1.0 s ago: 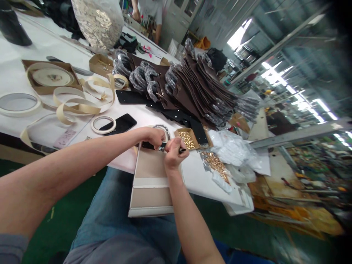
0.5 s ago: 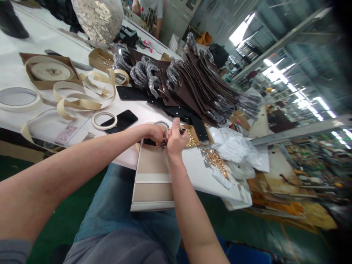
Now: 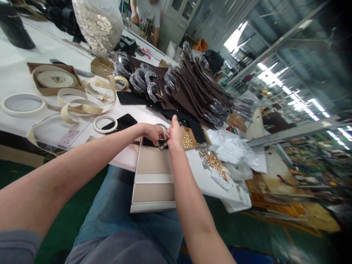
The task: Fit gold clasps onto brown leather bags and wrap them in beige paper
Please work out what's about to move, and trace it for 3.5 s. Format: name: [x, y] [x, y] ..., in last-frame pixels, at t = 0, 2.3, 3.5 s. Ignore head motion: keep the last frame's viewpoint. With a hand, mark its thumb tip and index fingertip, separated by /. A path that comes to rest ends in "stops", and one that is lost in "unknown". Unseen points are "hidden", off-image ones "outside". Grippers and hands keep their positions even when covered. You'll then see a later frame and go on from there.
brown leather bag panel with handle and beige backing: [155, 175] [152, 174] [164, 175]
flat dark metal hand tool: [169, 140] [170, 144] [200, 156]
left hand: [156, 145]/[163, 144] [158, 144]/[162, 144] [168, 140]/[169, 140]
right hand: [182, 114]/[179, 130] [177, 128]/[171, 141] [199, 153]/[202, 154]

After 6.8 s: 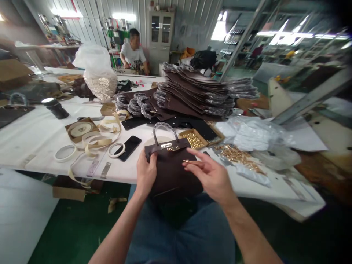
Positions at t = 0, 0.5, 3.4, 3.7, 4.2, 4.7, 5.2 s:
brown leather bag panel with handle and beige backing: [172, 172] [161, 181] [168, 185] [166, 186] [165, 180] [177, 159] [175, 194]
small gold clasp fitting: [188, 162] [153, 157] hidden hidden hidden hidden hidden
small gold clasp fitting: hidden hidden [251, 156] [225, 169] [172, 182] [178, 169] [184, 158]
left hand: [154, 151]/[153, 150] [141, 159]/[147, 169] [154, 172]/[149, 167] [151, 171]/[150, 168] [156, 157]/[153, 152] [182, 136]/[174, 126] [160, 172]/[157, 169]
right hand: [193, 162]/[192, 153] [154, 160]/[155, 155] [249, 159]/[247, 154] [227, 172]/[228, 169] [168, 184]/[171, 180] [178, 154]/[180, 154] [186, 157]/[185, 157]

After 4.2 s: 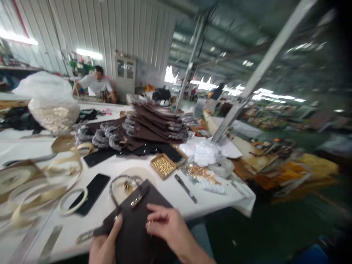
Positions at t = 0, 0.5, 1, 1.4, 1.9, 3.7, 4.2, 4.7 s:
brown leather bag panel with handle and beige backing: [140, 224] [150, 194] [153, 237] [156, 236] [157, 234] [161, 239] [161, 244] [159, 244]
small gold clasp fitting: hidden hidden hidden [130, 217] [131, 216] [136, 227] [133, 233] [132, 230]
small gold clasp fitting: [148, 224] [153, 203] [156, 189] [158, 191] [160, 192] [169, 196] [169, 199] hidden
left hand: [128, 197]/[124, 190] [152, 169]/[144, 159] [134, 216]/[130, 211] [137, 215]/[132, 209] [139, 214]/[134, 208] [143, 230]/[133, 218] [141, 238]/[132, 221] [140, 232]/[135, 221]
right hand: [143, 229]/[146, 220] [150, 187]/[153, 185] [158, 187]/[157, 187] [160, 192]/[159, 191] [161, 193]/[160, 195] [172, 199]/[166, 196] [170, 205]/[168, 198] [167, 201]/[168, 199]

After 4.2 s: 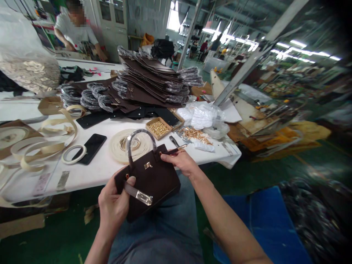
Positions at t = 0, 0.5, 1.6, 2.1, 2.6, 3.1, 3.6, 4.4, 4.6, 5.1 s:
brown leather bag panel with handle and beige backing: [151, 183] [149, 183] [160, 172] [167, 215] [205, 197] [140, 177] [141, 174] [140, 177] [144, 176] [143, 175]
left hand: [133, 179]/[126, 169] [131, 175]/[129, 169] [100, 209]/[141, 176] [127, 209]/[168, 185] [114, 251]/[123, 140] [104, 152]/[108, 157] [114, 149]/[110, 153] [118, 149]/[123, 149] [126, 148]/[128, 145] [138, 151]/[136, 151]
right hand: [161, 157]/[161, 152] [159, 154]/[160, 154] [129, 206]/[140, 171] [177, 210]/[177, 199] [265, 191]/[274, 176] [151, 131]/[153, 126] [143, 138]/[144, 137] [146, 141]/[150, 137] [146, 140]/[150, 139] [170, 136]/[171, 138]

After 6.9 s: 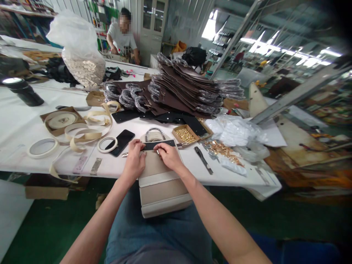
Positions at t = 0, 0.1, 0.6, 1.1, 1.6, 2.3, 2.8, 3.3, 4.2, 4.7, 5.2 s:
small silver backing plate: [157, 151] [157, 151] [148, 148] [140, 145] [140, 145] [140, 146] [139, 146] [139, 146] [141, 144] [144, 148] [146, 149]
left hand: [144, 152]/[146, 146] [142, 152]/[144, 144] [140, 151]/[144, 146] [141, 148]/[138, 143] [141, 149]/[141, 146] [142, 150]/[142, 146] [143, 150]/[141, 146] [142, 150]/[141, 146] [143, 149]/[142, 145] [147, 149]/[143, 146] [149, 150]/[142, 149]
right hand: [160, 149]/[155, 150] [160, 150]/[155, 150] [149, 152]/[145, 147] [143, 151]/[141, 148] [144, 150]/[142, 148] [144, 150]/[142, 149] [145, 147]/[141, 145] [144, 148]/[140, 146] [144, 152]/[142, 151] [151, 150]/[146, 149] [187, 148]/[184, 144]

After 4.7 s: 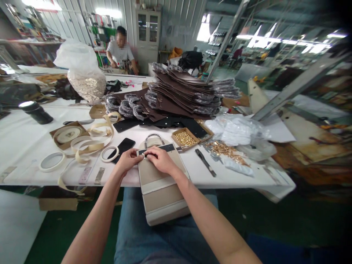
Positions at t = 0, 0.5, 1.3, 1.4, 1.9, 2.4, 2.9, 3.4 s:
brown leather bag panel with handle and beige backing: [162, 185] [168, 183] [163, 181] [164, 181] [155, 180] [151, 179] [152, 180] [154, 180]
flat dark metal hand tool: [206, 163] [206, 163] [193, 133] [170, 141] [144, 147] [142, 147] [141, 147] [148, 150]
left hand: [145, 156]/[142, 154] [148, 156]/[142, 156] [143, 156]/[139, 156] [143, 156]/[139, 156] [142, 156]/[135, 156] [140, 157]/[133, 156] [141, 157]/[134, 157] [140, 158]/[136, 157]
right hand: [150, 156]/[144, 156] [184, 152]/[181, 148] [192, 131]/[191, 129] [173, 125]/[171, 132] [135, 132]/[140, 147] [130, 136]/[136, 147] [132, 132]/[138, 147] [141, 131]/[147, 147]

